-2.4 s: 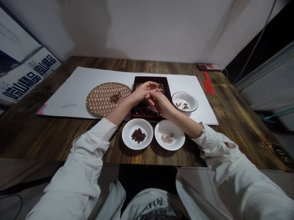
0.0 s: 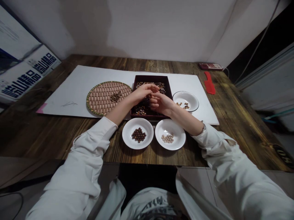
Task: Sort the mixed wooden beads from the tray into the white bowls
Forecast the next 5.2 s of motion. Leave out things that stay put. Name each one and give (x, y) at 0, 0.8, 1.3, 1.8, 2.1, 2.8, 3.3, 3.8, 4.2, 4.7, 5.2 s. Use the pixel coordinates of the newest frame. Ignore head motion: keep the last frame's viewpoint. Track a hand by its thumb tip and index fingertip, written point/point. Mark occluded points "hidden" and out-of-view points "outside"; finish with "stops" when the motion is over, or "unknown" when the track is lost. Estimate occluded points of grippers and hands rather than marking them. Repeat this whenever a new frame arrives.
small dark wooden bead: (150, 96) (148, 98) (144, 99) (138, 115) (136, 120) hidden hidden hidden hidden hidden hidden
left hand: (152, 94)/(159, 90) (160, 89)/(162, 93) (161, 83)/(165, 96) (162, 98)/(164, 104) (161, 103)/(163, 105) (159, 104)/(162, 106) (161, 104)/(163, 106) (162, 103)/(163, 106) (162, 103)/(164, 106) (160, 97)/(162, 99) (159, 96)/(162, 97)
right hand: (150, 94)/(155, 96) (147, 95)/(153, 98) (142, 98)/(150, 101) (137, 116)/(138, 116) (138, 120)/(137, 120) (140, 121)/(136, 121) stops

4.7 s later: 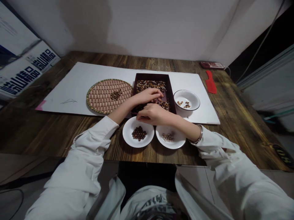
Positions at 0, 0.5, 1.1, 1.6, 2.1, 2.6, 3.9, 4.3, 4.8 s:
left hand: (161, 96)/(163, 98) (159, 95)/(162, 95) (155, 102)/(155, 93) (154, 102)/(157, 94) (153, 99)/(157, 98) (153, 101)/(156, 101) (158, 101)/(160, 101) (157, 102)/(162, 100) (160, 101)/(163, 98)

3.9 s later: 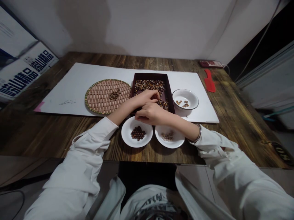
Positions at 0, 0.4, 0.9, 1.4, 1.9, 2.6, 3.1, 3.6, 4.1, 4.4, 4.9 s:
left hand: (156, 100)/(158, 100) (156, 102)/(161, 100) (158, 100)/(162, 97) (161, 99)/(163, 99) (163, 99)/(162, 101) (161, 95)/(160, 97) (161, 81)/(159, 87) (158, 76)/(157, 85) (159, 83)/(157, 88) stops
right hand: (138, 118)/(137, 120) (138, 118)/(137, 119) (138, 118)/(137, 119) (139, 118)/(137, 119) (137, 116)/(136, 118) (137, 103)/(137, 107) (141, 95)/(143, 100) (148, 86)/(148, 92) (157, 77)/(154, 89) (155, 79)/(152, 89) (157, 76)/(155, 87)

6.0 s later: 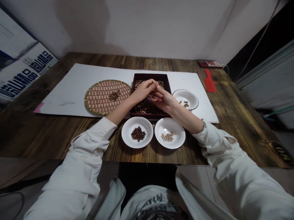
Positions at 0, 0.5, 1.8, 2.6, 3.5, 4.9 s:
small dark wooden bead: (155, 86) (153, 88) (139, 107) (136, 117) hidden hidden
left hand: (160, 81)/(158, 88) (158, 75)/(159, 90) (151, 72)/(163, 94) (156, 76)/(162, 99) (159, 79)/(162, 100) (162, 84)/(163, 102)
right hand: (154, 79)/(157, 90) (150, 85)/(157, 92) (137, 106)/(140, 108) (137, 118)/(138, 119) stops

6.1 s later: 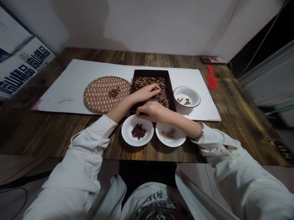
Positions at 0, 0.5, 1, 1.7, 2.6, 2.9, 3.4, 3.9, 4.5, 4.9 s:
left hand: (160, 91)/(162, 91) (158, 91)/(161, 91) (154, 94)/(155, 89) (154, 98)/(155, 93) (154, 99)/(156, 96) (152, 98)/(156, 97) (153, 99)/(155, 99) (153, 100)/(155, 100) (157, 98)/(161, 95) (160, 97)/(162, 95)

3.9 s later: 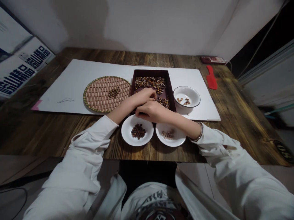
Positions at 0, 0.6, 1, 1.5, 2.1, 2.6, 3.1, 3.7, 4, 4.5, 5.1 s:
small brown wooden bead: hidden hidden hidden hidden (162, 95) (162, 93) (161, 88) (158, 81) (157, 78) (158, 79) (159, 81)
left hand: (153, 100)/(155, 100) (157, 98)/(161, 95) (160, 98)/(162, 95) (163, 99)/(164, 95) (163, 97)/(164, 93) (163, 95)/(163, 91) (162, 89)/(160, 85) (159, 82)/(157, 79) (158, 79)/(155, 77) (160, 80)/(157, 79) (159, 82)/(158, 81)
right hand: (138, 115)/(138, 117) (138, 115)/(137, 117) (138, 115)/(137, 117) (138, 114)/(137, 116) (138, 115)/(137, 117) (138, 114)/(136, 115) (136, 108)/(138, 109) (141, 91)/(144, 95) (152, 78)/(150, 88) (159, 72)/(154, 89) (156, 77)/(156, 88)

